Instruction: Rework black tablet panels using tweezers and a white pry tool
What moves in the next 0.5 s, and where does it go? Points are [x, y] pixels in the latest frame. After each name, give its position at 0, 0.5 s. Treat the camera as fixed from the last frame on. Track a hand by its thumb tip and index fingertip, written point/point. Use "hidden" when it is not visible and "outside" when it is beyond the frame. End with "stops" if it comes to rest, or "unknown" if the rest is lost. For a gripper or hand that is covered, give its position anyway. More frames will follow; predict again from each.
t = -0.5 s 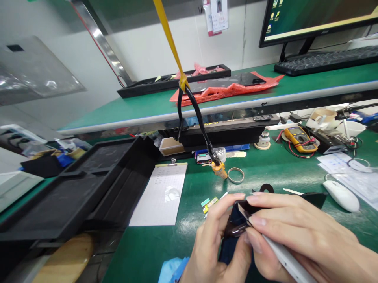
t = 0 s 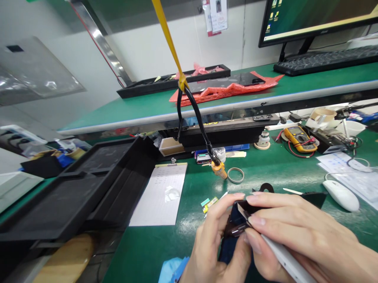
right hand: [229, 254]/[242, 232] [254, 226]/[249, 231]

